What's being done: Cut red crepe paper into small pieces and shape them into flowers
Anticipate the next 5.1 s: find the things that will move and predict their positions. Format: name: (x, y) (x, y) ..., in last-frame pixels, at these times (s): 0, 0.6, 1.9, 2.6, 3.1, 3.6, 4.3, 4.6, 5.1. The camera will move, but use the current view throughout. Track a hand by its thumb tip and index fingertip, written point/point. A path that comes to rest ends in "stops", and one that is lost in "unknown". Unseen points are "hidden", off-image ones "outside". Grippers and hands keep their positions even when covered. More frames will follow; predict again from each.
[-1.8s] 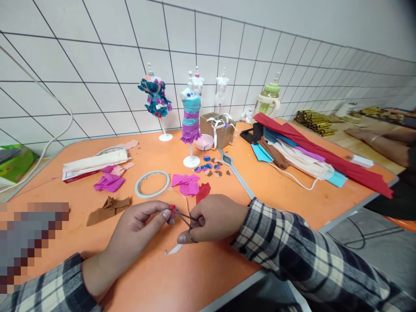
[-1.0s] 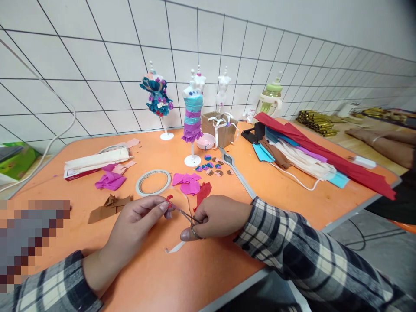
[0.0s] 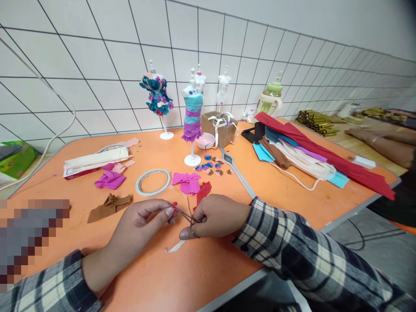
small metal scissors: (188, 217) (188, 218) (239, 188) (164, 202) (162, 198) (165, 197) (145, 194) (147, 189) (156, 191)
small folded red crepe paper piece: (174, 206) (174, 206) (166, 198) (174, 213) (171, 203) (171, 203) (151, 194) (152, 195) (158, 199)
left hand: (175, 211)/(175, 221) (176, 210)/(174, 222) (163, 196)/(168, 205) (168, 208)/(180, 216) (168, 203)/(175, 203) (170, 202)/(177, 204) (148, 194)/(156, 199) (152, 194)/(157, 199) (160, 197)/(161, 208)
right hand: (176, 243)/(209, 232) (178, 246)/(207, 237) (238, 200)/(240, 198) (170, 216)/(178, 216) (169, 211)/(173, 216) (171, 211)/(165, 222) (192, 210)/(193, 210) (168, 224)/(171, 226) (175, 243)/(173, 244)

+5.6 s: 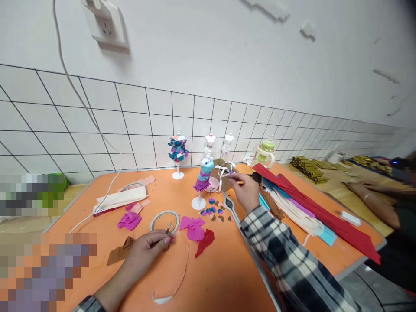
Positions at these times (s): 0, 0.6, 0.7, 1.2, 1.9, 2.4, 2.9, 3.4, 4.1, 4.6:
small metal scissors: (169, 230) (172, 243) (182, 251) (202, 227) (201, 239) (199, 246) (198, 244) (200, 247) (206, 238) (206, 235)
small folded red crepe paper piece: (174, 245) (177, 245) (184, 257) (181, 246) (181, 245) (187, 252) (189, 252) (187, 249) (184, 246) (188, 241)
left hand: (172, 239)/(169, 249) (175, 244)/(177, 249) (181, 254)/(185, 261) (179, 247)/(186, 243) (180, 246)/(183, 242) (185, 250)/(185, 246) (190, 257)/(187, 257) (188, 256)/(185, 257) (182, 249)/(179, 252) (178, 250)/(177, 254)
right hand: (230, 180)/(226, 179) (201, 230)/(199, 215) (185, 248)/(180, 232) (203, 226)/(201, 234) (190, 247)/(190, 249) (186, 254)/(189, 254) (189, 253)/(193, 255) (182, 259)/(188, 252) (192, 243)/(190, 241) (195, 239)/(194, 243)

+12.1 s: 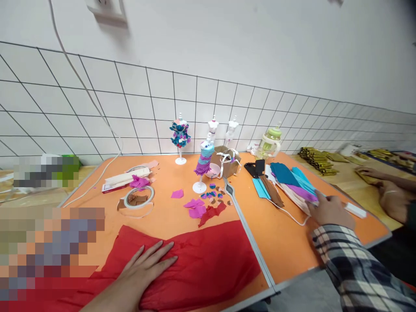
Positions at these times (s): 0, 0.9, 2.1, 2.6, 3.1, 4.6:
large red crepe paper sheet: (176, 267) (161, 272) (144, 252) (146, 255) (147, 249) (150, 254)
pink crepe paper scraps: (196, 208) (172, 198) stops
left hand: outside/(174, 259) outside/(155, 261) (132, 275)/(151, 254) unknown
right hand: (307, 197)/(314, 191) (183, 211)/(174, 198) (227, 251)/(221, 255) (241, 267)/(232, 266) (236, 256)/(231, 236) (231, 277)/(225, 261)

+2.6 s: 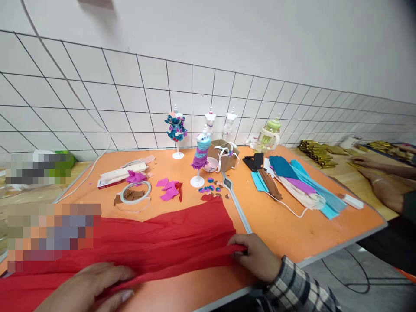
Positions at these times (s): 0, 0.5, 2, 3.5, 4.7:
large red crepe paper sheet: (143, 249) (145, 243) (147, 248) (157, 257) (163, 264)
right hand: (238, 258)/(230, 257) (234, 248)/(229, 229) (229, 268)/(223, 253) (232, 253)/(228, 251) (229, 257)/(224, 258)

